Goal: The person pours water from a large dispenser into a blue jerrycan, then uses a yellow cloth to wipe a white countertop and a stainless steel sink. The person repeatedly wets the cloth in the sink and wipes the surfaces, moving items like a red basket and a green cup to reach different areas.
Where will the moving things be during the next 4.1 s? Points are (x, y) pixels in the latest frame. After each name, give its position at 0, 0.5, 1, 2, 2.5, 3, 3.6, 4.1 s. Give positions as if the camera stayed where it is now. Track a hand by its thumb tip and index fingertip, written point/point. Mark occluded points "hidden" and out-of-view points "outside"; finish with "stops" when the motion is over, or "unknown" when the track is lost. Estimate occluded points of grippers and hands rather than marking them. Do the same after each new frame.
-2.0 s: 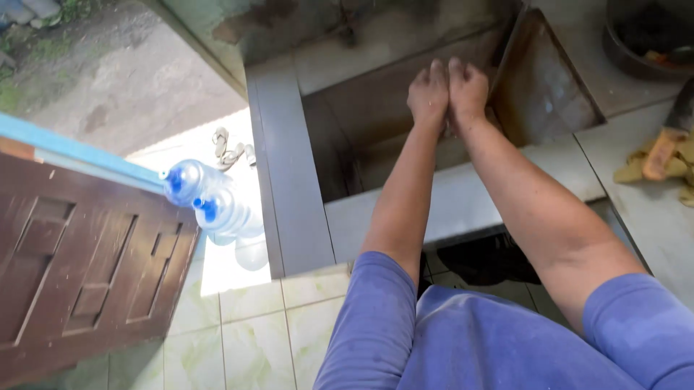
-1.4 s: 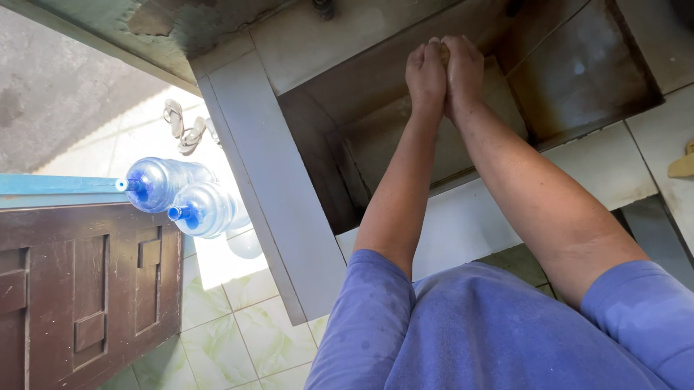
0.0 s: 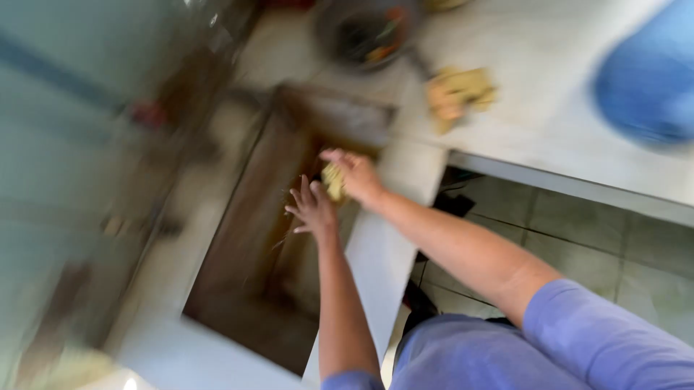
yellow cloth: (334, 181) outside outside hidden hidden outside outside outside
left hand: (316, 181)/(301, 179) outside outside outside unknown
right hand: (332, 156)/(321, 156) outside outside unknown

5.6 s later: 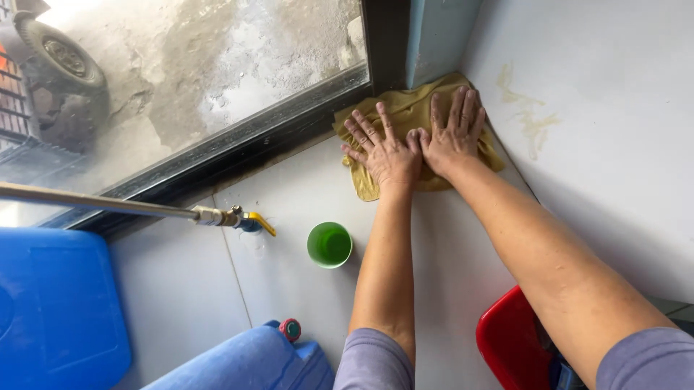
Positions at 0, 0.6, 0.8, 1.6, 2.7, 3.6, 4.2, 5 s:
yellow cloth: (418, 132) (420, 135) (423, 138) (417, 297) (452, 160) (370, 310) (384, 262) (376, 315)
green plastic cup: (330, 245) (330, 245) (330, 245) (330, 245) (340, 260) outside outside (508, 372)
left hand: (412, 129)/(380, 100) (402, 132)/(385, 110) (409, 149)/(395, 127) (398, 344)/(405, 329) (369, 253)/(318, 262) outside outside outside/(500, 346)
right hand: (418, 130)/(435, 93) (409, 129)/(423, 93) (415, 150)/(429, 109) (421, 294)/(415, 283) (410, 140)/(423, 117) (354, 326)/(350, 337) (378, 278)/(373, 257) (385, 350)/(375, 321)

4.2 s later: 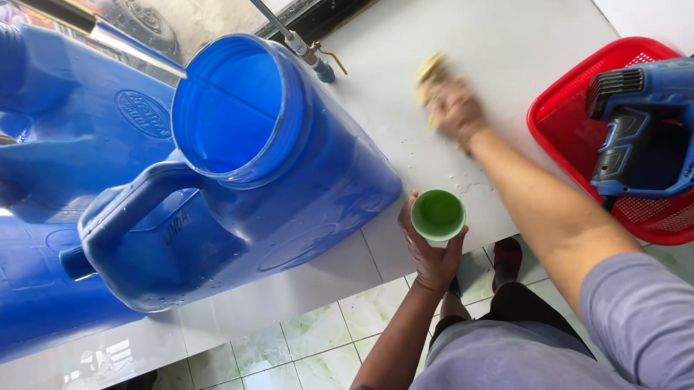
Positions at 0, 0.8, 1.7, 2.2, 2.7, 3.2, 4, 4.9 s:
yellow cloth: (436, 92) (429, 140) (412, 151) (383, 129) (430, 182) (458, 189) (271, 290) (136, 364)
green plastic cup: (438, 216) (543, 111) (558, 114) (558, 114) (558, 114) (558, 114) hidden hidden
left hand: (462, 224)/(408, 199) (559, 141)/(535, 83) (477, 154)/(464, 124) (456, 211)/(426, 174) (460, 242)/(447, 227) (445, 243)/(447, 238) (250, 309)/(244, 303) (131, 366)/(115, 356)
right hand: (431, 107)/(426, 89) (438, 170)/(428, 146) (433, 171)/(425, 147) (385, 138)/(376, 105) (438, 184)/(420, 164) (437, 188)/(451, 150) (268, 303)/(280, 265) (123, 353)/(119, 349)

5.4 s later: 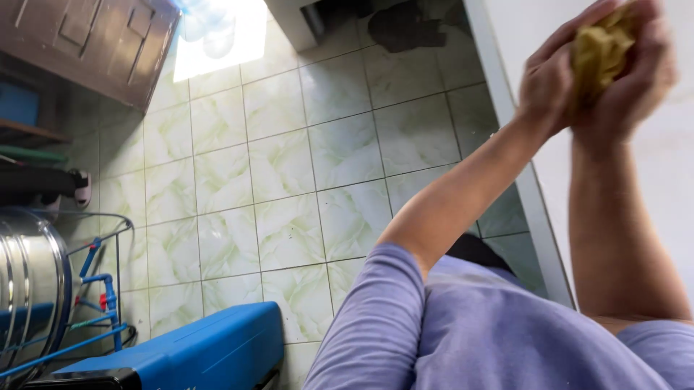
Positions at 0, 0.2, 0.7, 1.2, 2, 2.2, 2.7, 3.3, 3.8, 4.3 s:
yellow cloth: (599, 56) outside outside outside outside outside outside (457, 25) (488, 290) outside
left hand: (572, 49)/(595, 23) outside outside outside outside outside outside outside/(502, 6) (593, 312)/(535, 325) outside
right hand: (643, 34)/(623, 6) outside outside outside outside outside outside (460, 37)/(472, 38) (465, 335)/(467, 343) outside

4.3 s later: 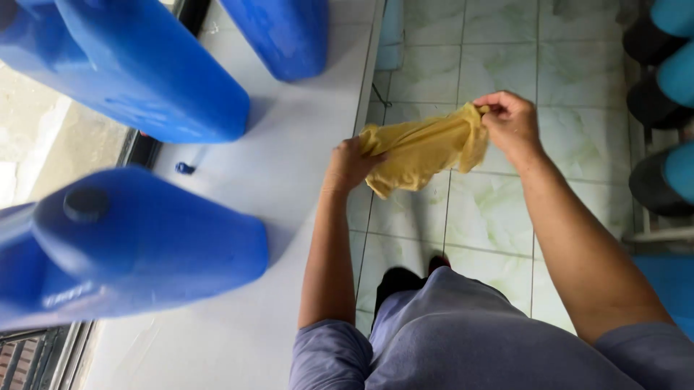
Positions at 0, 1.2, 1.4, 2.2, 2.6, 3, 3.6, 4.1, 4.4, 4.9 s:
yellow cloth: (425, 148) outside outside outside outside outside outside outside outside outside
left hand: (389, 150)/(379, 145) outside outside outside outside outside outside outside outside outside
right hand: (483, 117)/(474, 105) outside outside outside outside outside outside outside outside outside

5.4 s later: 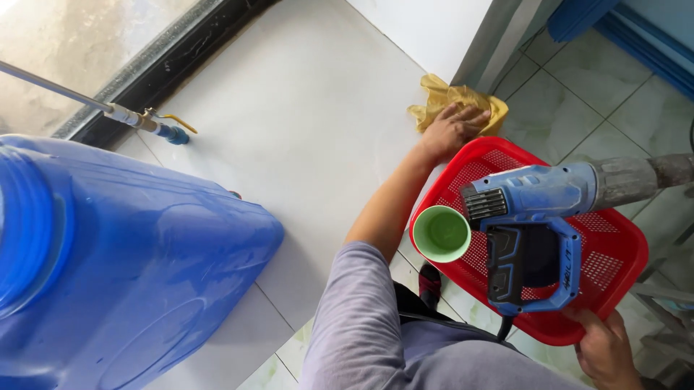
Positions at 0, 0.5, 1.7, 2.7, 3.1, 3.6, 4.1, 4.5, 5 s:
yellow cloth: (458, 106) (354, 197) (322, 262) (354, 233) (305, 268) (310, 209) (225, 42) (197, 109) (282, 189)
green plastic cup: (441, 234) (441, 229) (368, 163) (366, 145) stops
red plastic basket: (529, 241) (527, 231) (436, 150) (442, 125) stops
blue heat gun: (537, 211) (537, 205) (444, 140) stops
left hand: (482, 150)/(486, 138) (376, 218)/(383, 213) (345, 272)/(336, 249) (365, 265)/(367, 244) (342, 281)/(315, 256) (326, 325)/(299, 308) (330, 316)/(322, 315) (330, 319)/(326, 319) (323, 320)/(287, 297)
right hand: (573, 307)/(561, 291) (576, 307)/(566, 289) (478, 241)/(472, 222) (469, 262)/(473, 244) (351, 289)/(346, 279) (293, 233)/(274, 207) (209, 61)/(209, 33) (201, 132)/(185, 120) (255, 230)/(244, 197)

